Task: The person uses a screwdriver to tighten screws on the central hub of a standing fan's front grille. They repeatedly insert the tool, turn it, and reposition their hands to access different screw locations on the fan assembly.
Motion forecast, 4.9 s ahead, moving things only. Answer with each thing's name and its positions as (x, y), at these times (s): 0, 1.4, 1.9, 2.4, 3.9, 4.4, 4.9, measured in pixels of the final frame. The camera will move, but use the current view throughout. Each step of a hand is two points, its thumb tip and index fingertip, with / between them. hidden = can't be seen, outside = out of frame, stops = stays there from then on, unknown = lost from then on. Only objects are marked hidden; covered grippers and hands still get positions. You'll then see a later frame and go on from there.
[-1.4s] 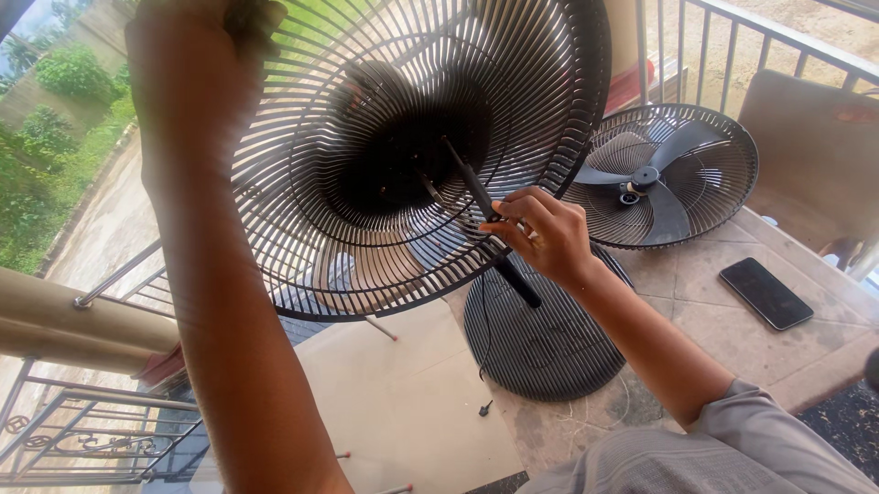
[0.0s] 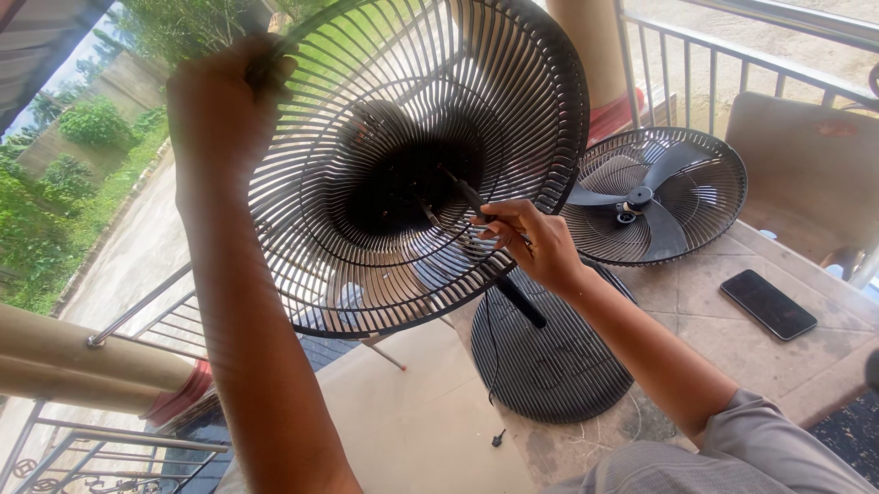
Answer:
right hand: (491, 226)/(490, 209) (487, 236)/(501, 216) (487, 243)/(479, 227) (487, 229)/(493, 219) (492, 239)/(480, 212) (494, 239)/(483, 224) (489, 233)/(492, 221)

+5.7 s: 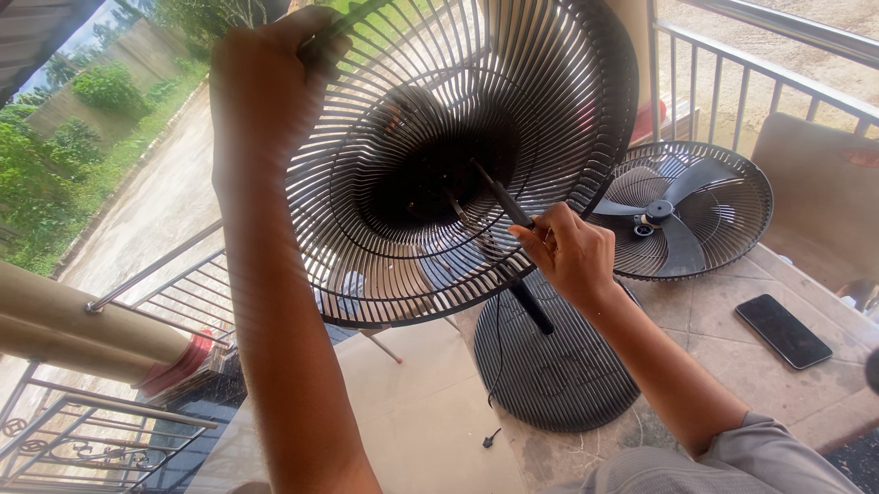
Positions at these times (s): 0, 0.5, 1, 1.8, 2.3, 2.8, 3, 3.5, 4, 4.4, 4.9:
black-handled screwdriver: (507, 202) (507, 201) (508, 199) (506, 193) (514, 185) (502, 201) (497, 206) (500, 190) (504, 192) (502, 196) (504, 180)
left hand: (338, 40)/(332, 18) (338, 40)/(332, 18) (340, 36)/(333, 21) (339, 28)/(304, 23) (351, 46)/(302, 30) (349, 40)/(305, 36) (347, 39)/(301, 32) (357, 37)/(305, 27) (364, 47)/(307, 33) (356, 66)/(303, 21) (319, 57)/(307, 68)
right hand: (514, 232)/(541, 228) (515, 231)/(546, 238) (529, 214)/(536, 247) (517, 225)/(508, 196) (521, 207)/(541, 193) (513, 207)/(529, 252) (504, 220)/(513, 252) (501, 208)/(506, 177) (516, 187)/(488, 188) (493, 199)/(509, 183) (515, 199)/(510, 165)

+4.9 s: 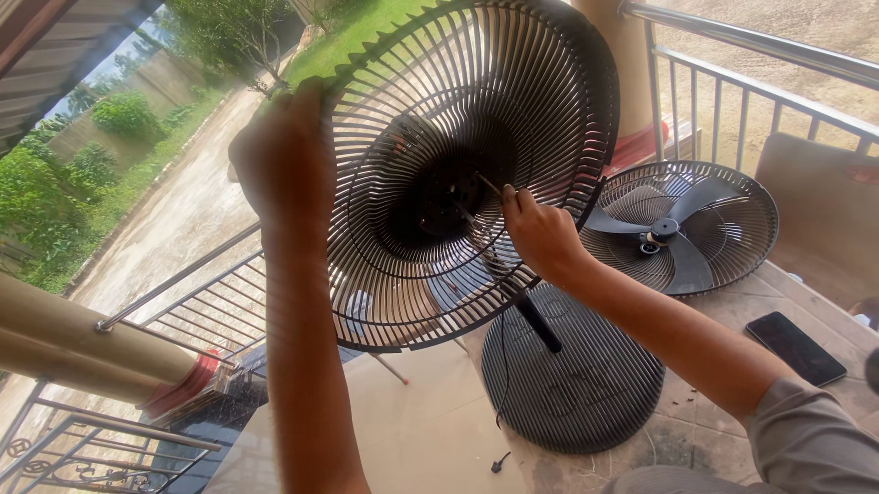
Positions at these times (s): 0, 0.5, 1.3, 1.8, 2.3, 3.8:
black-handled screwdriver: (507, 200) (506, 203) (502, 220) (506, 206) (509, 203) (510, 192)
left hand: (330, 88)/(318, 98) (325, 93)/(315, 94) (373, 394)/(347, 396) (509, 271)/(473, 258) (505, 247)/(487, 247) (509, 266)/(478, 252)
right hand: (518, 219)/(512, 186) (509, 189)/(496, 193) (500, 228)/(500, 211) (510, 218)/(514, 201) (517, 222)/(514, 195) (513, 206)/(517, 184)

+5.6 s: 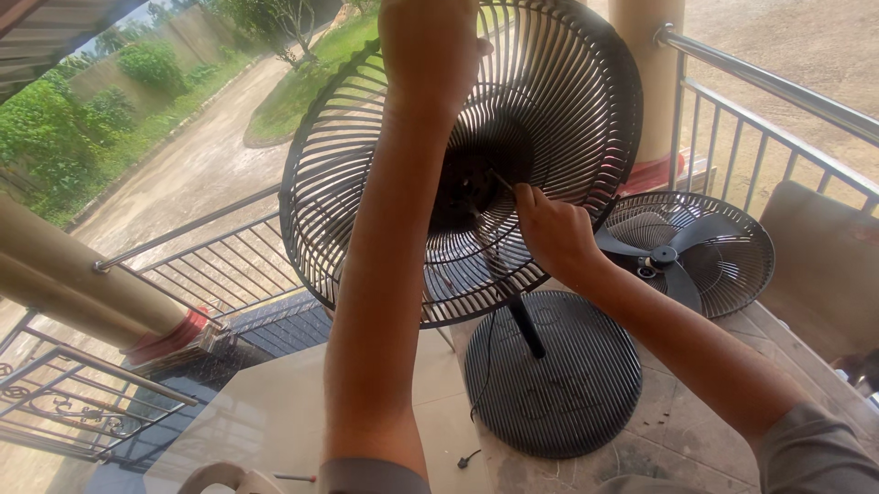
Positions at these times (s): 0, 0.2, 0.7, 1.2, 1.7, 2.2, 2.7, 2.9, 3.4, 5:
black-handled screwdriver: (516, 193) (511, 195) (506, 197) (510, 204) (514, 207) (521, 207) (516, 208) (514, 207) (511, 204) (518, 221)
left hand: (476, 36)/(450, 7) (445, 28)/(426, 24) (452, 11)/(437, 22) (461, 30)/(442, 33) unknown
right hand: (527, 213)/(527, 192) (524, 219)/(522, 198) (509, 212)/(512, 200) (522, 199)/(511, 196) (516, 216)/(514, 202) (518, 215)/(522, 198) (514, 218)/(516, 196) (513, 216)/(513, 194) (514, 213)/(513, 197) (533, 215)/(510, 207)

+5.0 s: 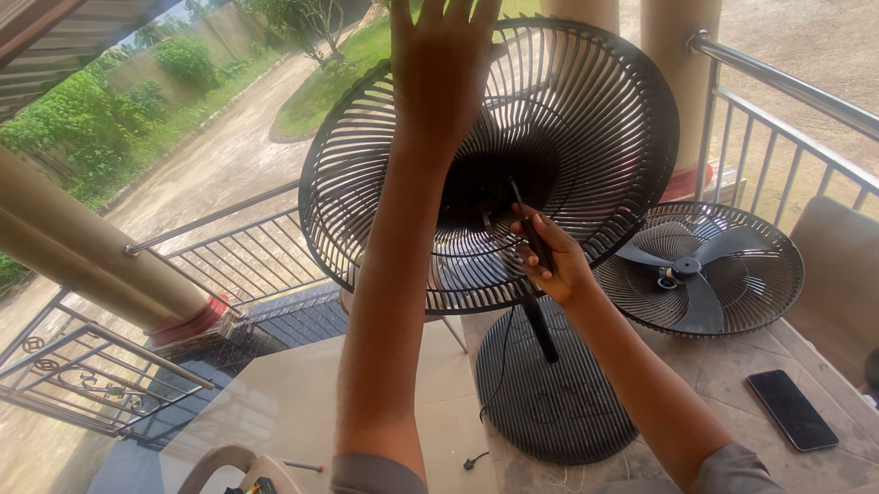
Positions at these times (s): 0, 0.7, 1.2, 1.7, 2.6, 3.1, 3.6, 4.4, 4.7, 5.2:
black-handled screwdriver: (527, 225) (560, 407) (619, 409) outside (548, 248) (538, 236) (534, 228) (514, 240) (517, 233) (517, 230)
left hand: (502, 40)/outside (537, 407)/(568, 393) (488, 466)/(497, 452) outside outside/(482, 484) (481, 399)/(463, 369) (504, 228)/(506, 208) (485, 206)/(499, 208) (486, 206)/(496, 225) (495, 204)/(504, 198)
right hand: (542, 220)/(520, 211) (564, 424)/(557, 398) (622, 422)/(618, 395) outside/(598, 493) (564, 288)/(555, 251) (547, 265)/(546, 236) (544, 265)/(549, 223) (527, 304)/(508, 273) (525, 287)/(518, 266) (532, 266)/(528, 235)

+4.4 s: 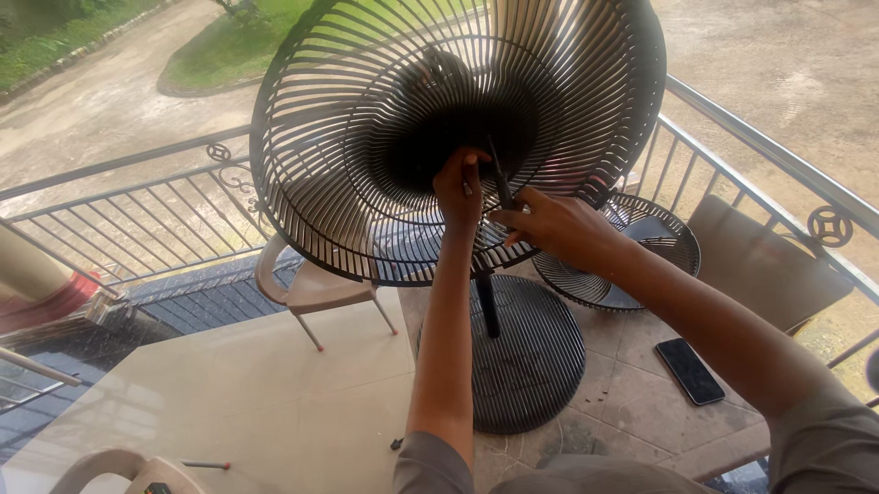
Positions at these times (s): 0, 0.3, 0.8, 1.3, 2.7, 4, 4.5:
black-handled screwdriver: (501, 184) (506, 177) (510, 171) (517, 179) (507, 181) (520, 174) (511, 172)
left hand: (470, 155)/(483, 159) (473, 154)/(478, 176) (482, 153)/(489, 148) (490, 161)/(484, 150) (469, 151)/(471, 148) (450, 157)/(469, 150) (458, 159)/(479, 165)
right hand: (510, 244)/(492, 217) (510, 227)/(505, 209) (523, 203)/(518, 177) (539, 215)/(536, 191) (509, 213)/(525, 206) (521, 192)/(529, 164) (527, 195)/(522, 163)

